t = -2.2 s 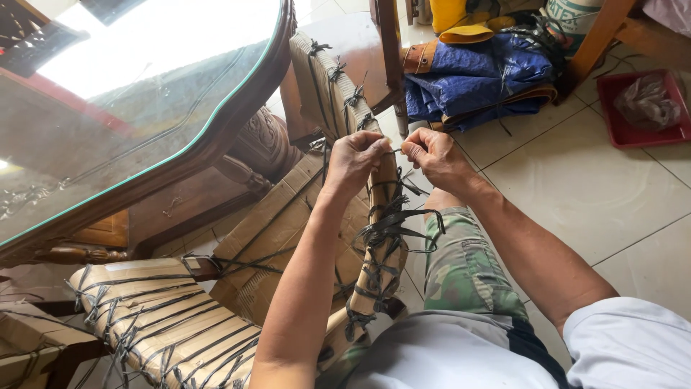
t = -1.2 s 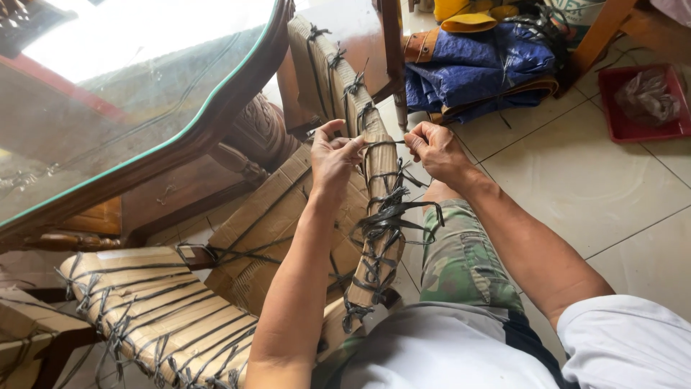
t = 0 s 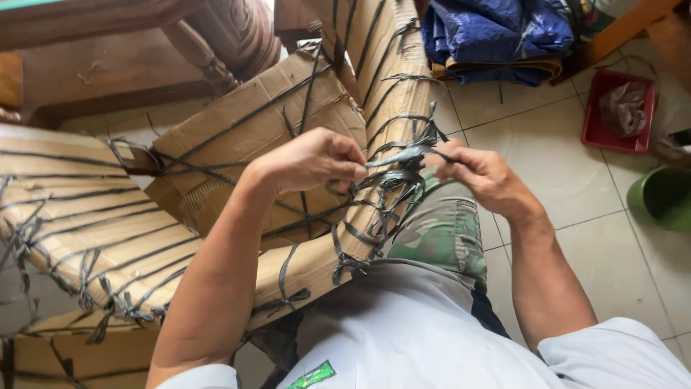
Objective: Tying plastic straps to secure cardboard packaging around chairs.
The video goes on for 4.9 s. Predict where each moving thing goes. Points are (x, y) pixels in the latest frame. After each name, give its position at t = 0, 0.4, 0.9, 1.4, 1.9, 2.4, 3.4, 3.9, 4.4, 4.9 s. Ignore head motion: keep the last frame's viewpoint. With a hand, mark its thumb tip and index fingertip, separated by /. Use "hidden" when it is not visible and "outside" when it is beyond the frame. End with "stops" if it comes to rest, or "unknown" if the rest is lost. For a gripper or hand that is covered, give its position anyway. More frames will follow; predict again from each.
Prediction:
black plastic strap: (399, 158) (368, 140) (265, 50) (147, 176) (180, 74) (201, 88) (209, 87) (213, 89) (217, 99) (250, 114)
left hand: (363, 176)/(365, 171) (288, 146)/(289, 147) (127, 108)/(147, 111) (91, 124)/(88, 122) (61, 112)/(32, 118) (200, 76)/(206, 81) (209, 88)/(207, 87) (213, 94)/(210, 90) (217, 113)/(218, 112) (236, 121)/(239, 126)
right hand: (444, 164)/(433, 172) (473, 135)/(466, 150) (378, 28)/(400, 31) outside/(228, 2) (207, 56)/(229, 78) (191, 73)/(200, 93) (203, 69)/(225, 100) (204, 67)/(217, 87) (193, 63)/(207, 71) outside

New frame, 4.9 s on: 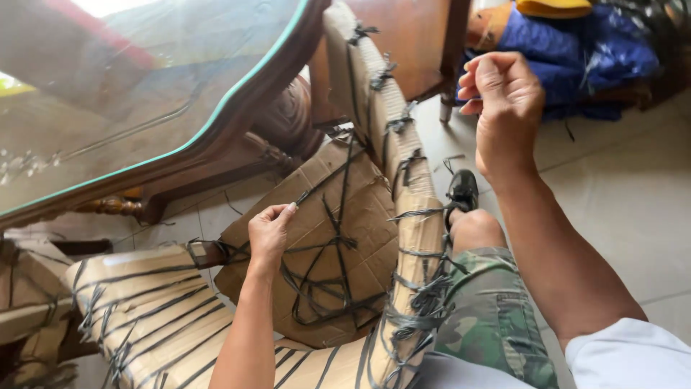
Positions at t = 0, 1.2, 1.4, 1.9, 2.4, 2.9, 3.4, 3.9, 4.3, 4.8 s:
black plastic strap: (303, 197) (414, 158) (432, 139) (425, 90) (400, 62) (383, 60) (376, 74) (372, 83) (383, 88) (389, 86)
left hand: (292, 207)/(295, 209) (359, 186)/(350, 194) (332, 173)/(320, 191) (338, 73)/(346, 76) (402, 95)/(404, 72) (393, 72)/(392, 76) (373, 63)/(375, 78) (361, 72)/(362, 70) (391, 100)/(375, 98) (368, 104)/(366, 112)
right hand: (478, 69)/(470, 74) (446, 140)/(440, 143) (497, 112)/(487, 116) (438, 60)/(439, 66) (403, 66)/(405, 67) (391, 68)/(391, 46) (388, 81)/(392, 75) (381, 84)/(393, 92) (384, 73)/(394, 83) (410, 73)/(415, 80)

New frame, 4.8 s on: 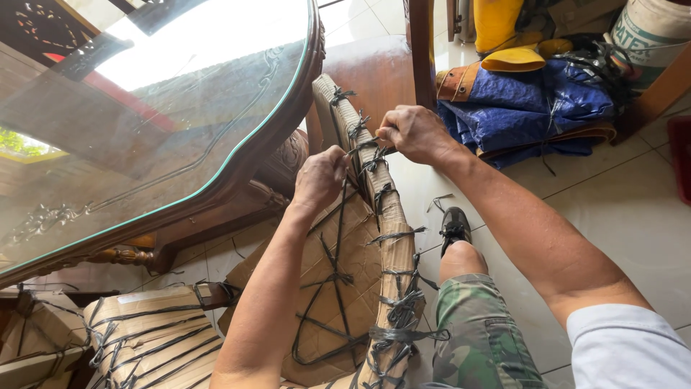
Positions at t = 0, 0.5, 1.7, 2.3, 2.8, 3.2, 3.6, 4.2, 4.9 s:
black plastic strap: (364, 145) (375, 138) (373, 130) (358, 128) (363, 137) (360, 134) (360, 134) (360, 138) (363, 143)
left hand: (347, 161)/(347, 167) (348, 142)/(352, 153) (350, 130)/(357, 136) (369, 141)/(367, 142) (358, 132)/(356, 135) (360, 141)/(342, 127) (362, 147)/(343, 126) (356, 145)/(345, 127) (361, 150)/(357, 144)
right hand: (380, 134)/(385, 138) (400, 127)/(401, 138) (393, 110)/(394, 121) (362, 112)/(355, 117) (365, 137)/(364, 135) (360, 137)/(363, 133) (361, 136)/(361, 136) (361, 137)/(363, 142) (361, 136)/(362, 145)

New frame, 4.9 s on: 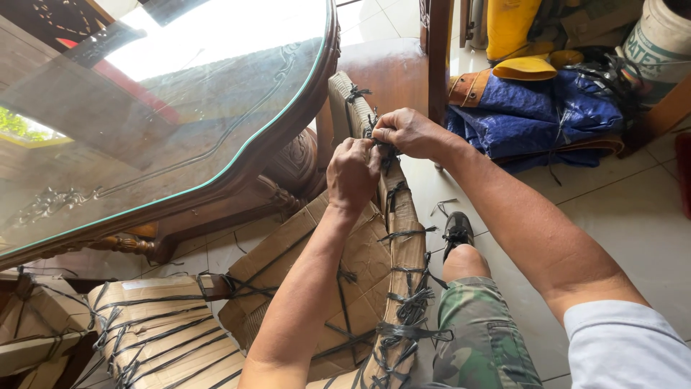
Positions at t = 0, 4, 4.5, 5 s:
black plastic strap: (377, 143) (316, 181) stops
left hand: (375, 150)/(371, 144) (331, 274)/(325, 262) (332, 273)/(326, 260) (324, 273)/(317, 265)

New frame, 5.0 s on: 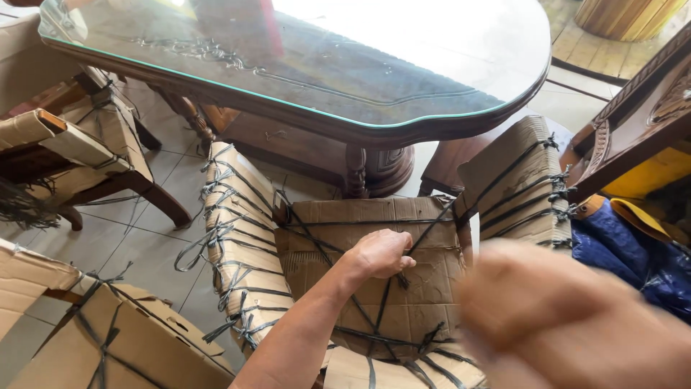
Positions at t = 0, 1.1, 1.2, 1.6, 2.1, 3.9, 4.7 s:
black plastic strap: hidden hidden hidden hidden (534, 342) (325, 222) (402, 187)
left hand: (410, 264)/(401, 254) (401, 265)/(395, 250) (401, 265)/(394, 251) (398, 257)/(389, 246) (420, 268)/(415, 253) unknown
right hand: (498, 333)/(526, 356) outside outside (589, 358)/(579, 356) (550, 356)/(540, 329) (413, 196)/(424, 209) (440, 163)/(429, 178)

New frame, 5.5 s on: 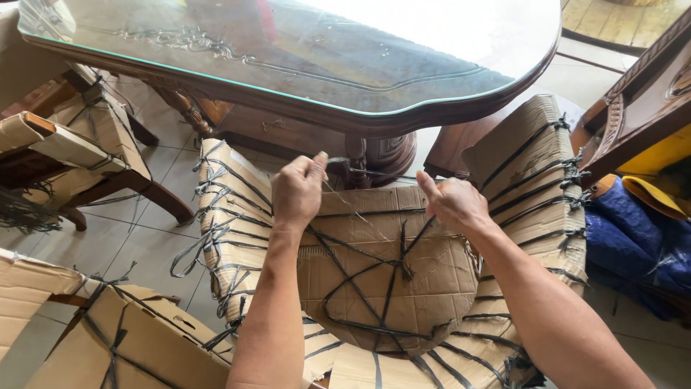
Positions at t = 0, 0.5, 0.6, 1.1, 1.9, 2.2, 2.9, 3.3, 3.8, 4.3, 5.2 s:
black plastic strap: (362, 170) (378, 202) (379, 196) (341, 141) (363, 157) (330, 158) (337, 151) (430, 164) (397, 184) stops
left hand: (325, 156)/(326, 182) (390, 193)/(378, 215) (379, 182)/(368, 208) (228, 137)/(251, 154) (314, 140)/(325, 157) (216, 150)/(238, 158) (213, 158)/(231, 166) (283, 151)/(266, 147) (404, 181)/(396, 179) (396, 189)/(392, 184) (391, 184)/(390, 181)
right hand: (418, 173)/(426, 211) (378, 214)/(373, 193) (385, 204)/(382, 217) (451, 133)/(448, 156) (405, 162)/(400, 181) (418, 159)/(414, 175) (447, 139)/(447, 142) (424, 150)/(420, 165) (393, 182)/(398, 196) (396, 171)/(401, 193) (402, 164)/(404, 195)

